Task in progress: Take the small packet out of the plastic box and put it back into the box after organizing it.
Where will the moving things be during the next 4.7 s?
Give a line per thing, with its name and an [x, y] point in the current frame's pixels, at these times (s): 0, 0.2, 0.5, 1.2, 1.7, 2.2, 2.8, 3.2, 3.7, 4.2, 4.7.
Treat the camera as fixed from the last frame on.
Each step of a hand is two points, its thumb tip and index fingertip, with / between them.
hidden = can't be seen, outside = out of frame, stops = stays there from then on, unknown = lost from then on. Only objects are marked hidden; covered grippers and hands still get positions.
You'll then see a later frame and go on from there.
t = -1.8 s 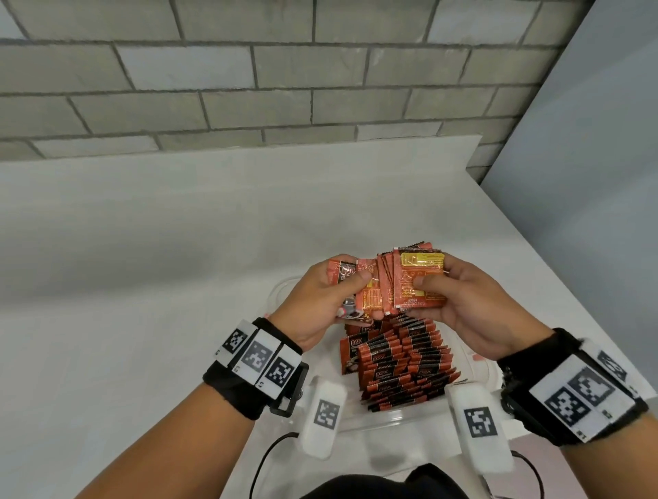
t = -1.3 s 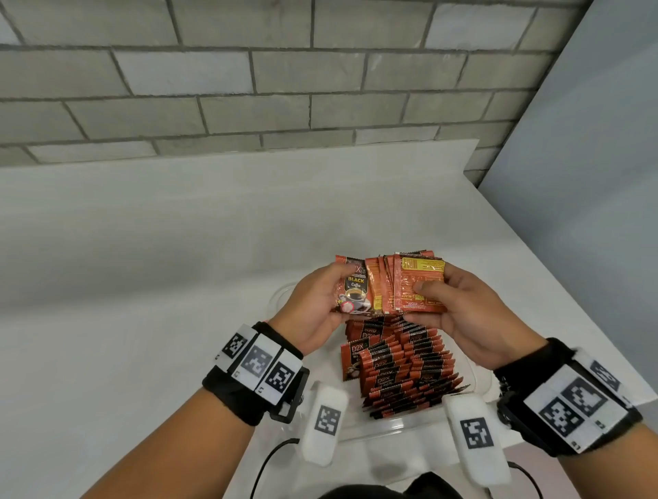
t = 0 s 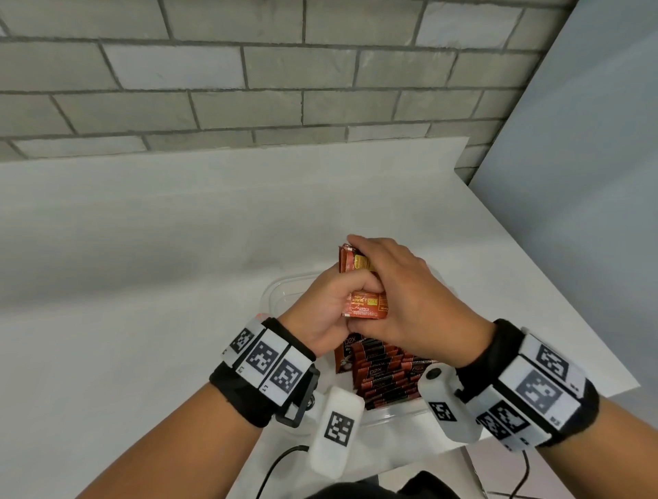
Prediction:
small stack of orange coffee packets: [361, 283] [362, 282] [361, 282] [344, 282] [346, 278] [327, 272] stops
orange and black coffee packet: hidden hidden hidden [376, 266] [384, 277] [426, 352] [399, 377] [395, 391] [388, 398] hidden hidden
left hand: [383, 287]/[387, 277] [378, 280]/[385, 268] [375, 281]/[389, 248] [356, 254]/[371, 252] [371, 285]/[377, 246] [346, 254]/[351, 243] stops
right hand: [342, 321]/[343, 232] [342, 319]/[345, 236] [373, 266]/[374, 222] [383, 277]/[388, 277] [386, 274]/[384, 235] [428, 338]/[417, 342] [403, 362]/[393, 365] [399, 381]/[392, 388] [392, 387]/[382, 395] [396, 384]/[387, 394] [398, 392]/[396, 393]

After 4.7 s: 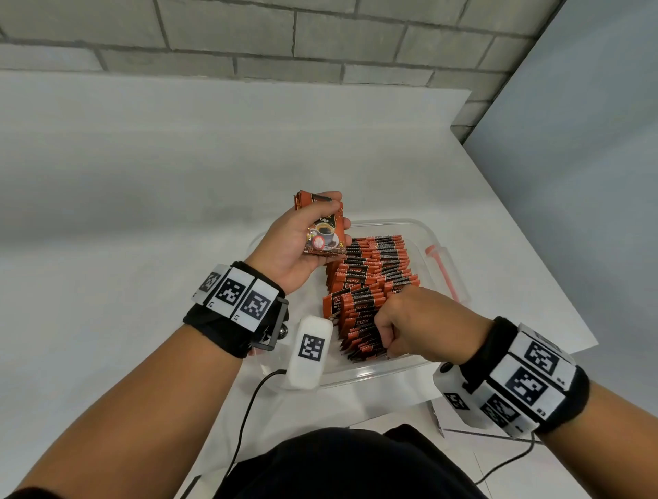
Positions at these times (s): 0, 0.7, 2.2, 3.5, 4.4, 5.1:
small stack of orange coffee packets: [321, 223] [315, 217] [310, 211] [339, 224] [340, 227] [347, 233]
left hand: [338, 204]/[344, 196] [330, 196]/[337, 189] [322, 189]/[330, 183] [358, 200]/[367, 196] [360, 205]/[368, 200] [355, 222]/[368, 206]
right hand: [387, 348]/[385, 349] [338, 296]/[302, 297] [345, 280]/[333, 278] [439, 300]/[432, 307] [435, 326]/[432, 338] [425, 326]/[432, 318]

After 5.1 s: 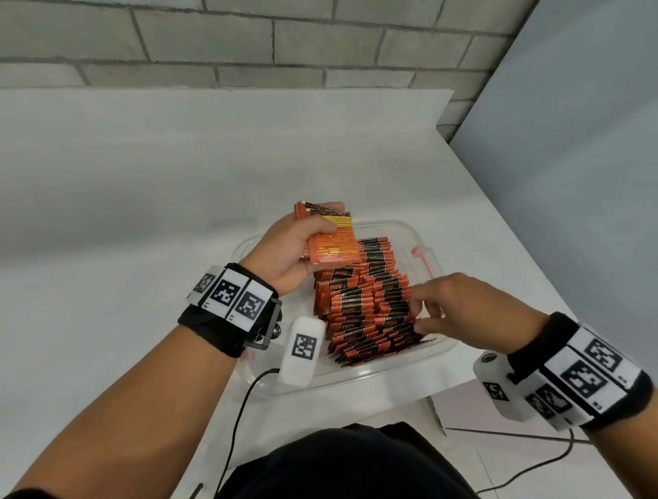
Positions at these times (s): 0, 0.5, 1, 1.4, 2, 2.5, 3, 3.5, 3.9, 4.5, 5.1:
small stack of orange coffee packets: [328, 236] [343, 247] [325, 243] [317, 240] [320, 239] [318, 239] [349, 261] [336, 246] [352, 256] [341, 248] [341, 250]
orange and black coffee packet: hidden [367, 252] [354, 247] [378, 300] [364, 355] hidden hidden hidden hidden hidden hidden
orange and black coffee packet: hidden hidden hidden hidden hidden hidden [367, 268] [370, 251] [388, 265] [425, 314] hidden
left hand: [335, 225]/[348, 209] [363, 226]/[377, 224] [356, 248]/[363, 213] [337, 217]/[344, 213] [340, 219]/[349, 212] [334, 219]/[345, 215] [371, 258]/[379, 235] [363, 250]/[369, 217] [381, 259]/[387, 232] [365, 232]/[370, 222] [363, 235]/[370, 225]
right hand: [410, 325]/[416, 317] [370, 245]/[373, 219] [364, 243]/[363, 217] [393, 287]/[383, 288] [378, 340]/[365, 349] [378, 343]/[374, 345] [384, 257]/[384, 222] [379, 282]/[377, 259] [395, 262]/[386, 216] [437, 294]/[421, 302] [415, 325]/[399, 331]

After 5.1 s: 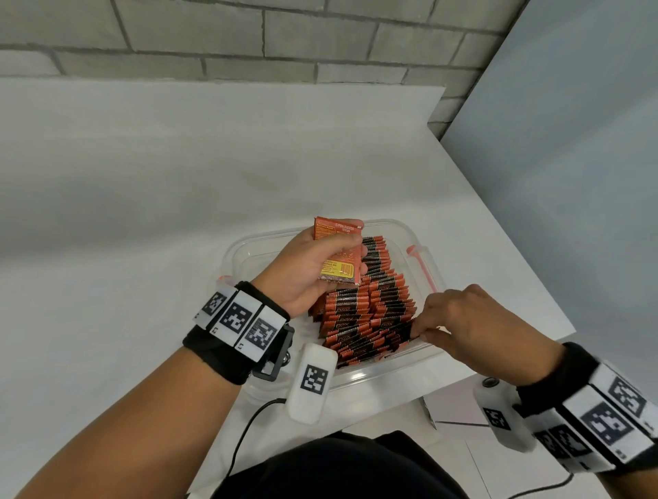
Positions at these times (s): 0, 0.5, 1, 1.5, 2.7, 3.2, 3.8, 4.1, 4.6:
small stack of orange coffee packets: [338, 251] [339, 251] [338, 250] [337, 250] [317, 234] [315, 237] [322, 240] [322, 241] [333, 247]
orange and black coffee packet: hidden hidden hidden hidden [360, 243] [386, 332] hidden hidden hidden
left hand: [360, 236]/[367, 225] [361, 237]/[367, 226] [361, 234]/[365, 225] [354, 233]/[363, 225] [355, 252]/[356, 202] [337, 212]/[346, 205] [346, 222]/[354, 212] [346, 221]/[354, 213] [338, 232]/[352, 222]
right hand: [413, 326]/[397, 332] [408, 330]/[405, 332] [414, 346]/[394, 341] [406, 362]/[394, 347] [373, 250]/[378, 240] [393, 310]/[386, 312] [365, 344]/[354, 348] [365, 346]/[360, 351] [367, 274]/[374, 270]

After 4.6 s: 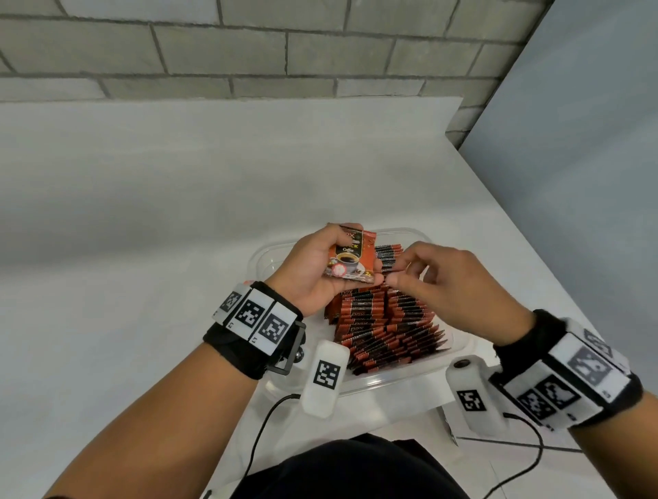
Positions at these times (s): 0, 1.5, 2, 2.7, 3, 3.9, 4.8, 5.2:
small stack of orange coffee packets: [352, 254] [388, 361] hidden hidden hidden hidden hidden hidden
left hand: [356, 239]/[370, 230] [345, 267]/[337, 287] [346, 270]/[345, 287] [341, 267]/[323, 281] [345, 271]/[348, 300] [353, 276]/[356, 296] [361, 297]/[364, 313] [364, 296]/[367, 310]
right hand: [384, 280]/[391, 276] [398, 336]/[377, 350] [384, 382]/[373, 365] [376, 375]/[366, 363] [378, 377]/[379, 375] [404, 257]/[417, 262] [399, 272]/[393, 297] [398, 273]/[391, 297]

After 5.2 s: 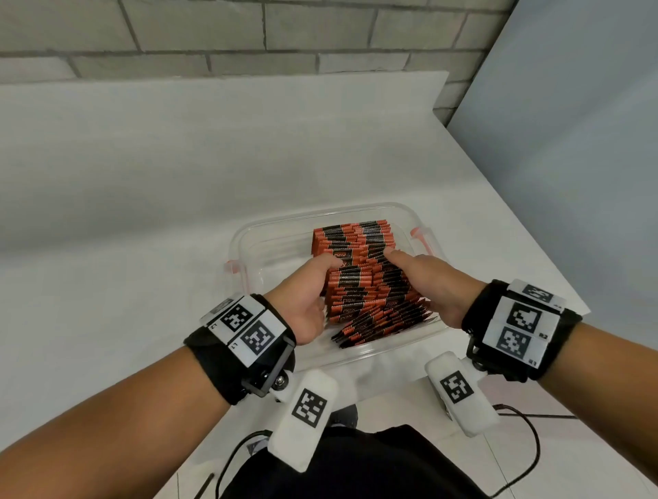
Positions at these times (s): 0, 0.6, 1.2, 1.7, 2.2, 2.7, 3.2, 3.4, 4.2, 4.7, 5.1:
left hand: [349, 270]/[352, 283] [353, 271]/[353, 285] [332, 233]/[357, 262] [328, 232]/[346, 263] [329, 228]/[349, 254] [313, 210]/[331, 243] [314, 221]/[316, 255] [335, 252]/[355, 277] [346, 244]/[369, 263] [338, 241]/[355, 256] [334, 237]/[356, 257]
right hand: [383, 246]/[378, 272] [384, 246]/[383, 267] [369, 319]/[379, 330] [350, 288]/[345, 272] [346, 266]/[343, 264] [345, 260]/[336, 237] [354, 239]/[353, 233] [391, 236]/[400, 238] [387, 232]/[388, 252] [383, 236]/[383, 241] [401, 236]/[381, 246]

